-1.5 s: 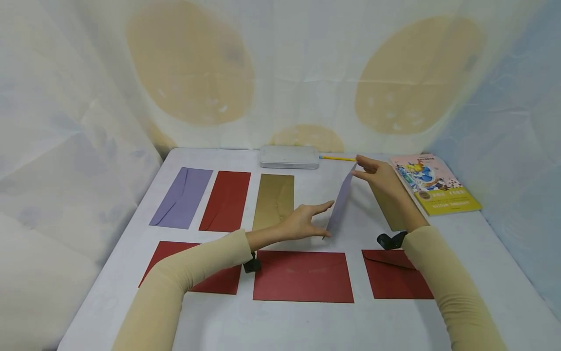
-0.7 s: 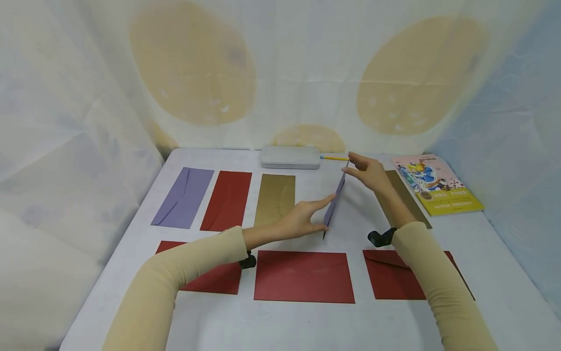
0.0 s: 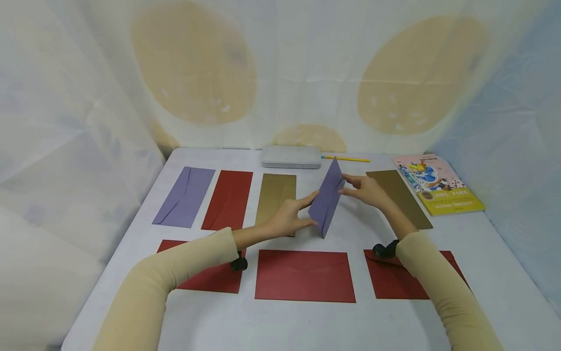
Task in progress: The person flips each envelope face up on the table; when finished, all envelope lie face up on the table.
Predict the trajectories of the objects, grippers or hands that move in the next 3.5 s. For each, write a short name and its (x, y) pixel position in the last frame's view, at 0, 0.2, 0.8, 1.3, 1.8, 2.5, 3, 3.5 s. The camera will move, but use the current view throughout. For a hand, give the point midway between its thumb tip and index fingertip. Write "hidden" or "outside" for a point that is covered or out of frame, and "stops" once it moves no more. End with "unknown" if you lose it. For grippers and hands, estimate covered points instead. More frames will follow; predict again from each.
left hand: (319, 208) (316, 208) (314, 215) (316, 220) (314, 222) (320, 228) (320, 228) (340, 228)
right hand: (343, 183) (341, 188) (340, 192) (342, 193) (343, 194) (342, 202) (341, 201) (369, 200)

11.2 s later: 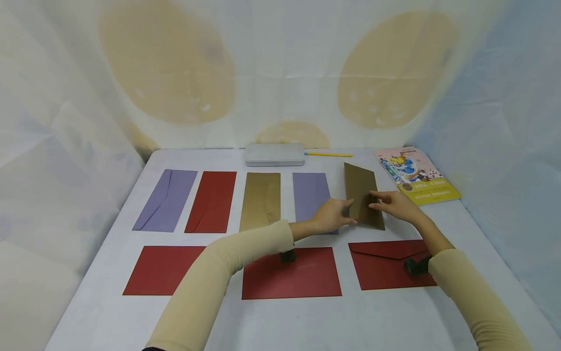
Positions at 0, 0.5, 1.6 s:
left hand: (356, 211) (353, 217) (358, 223)

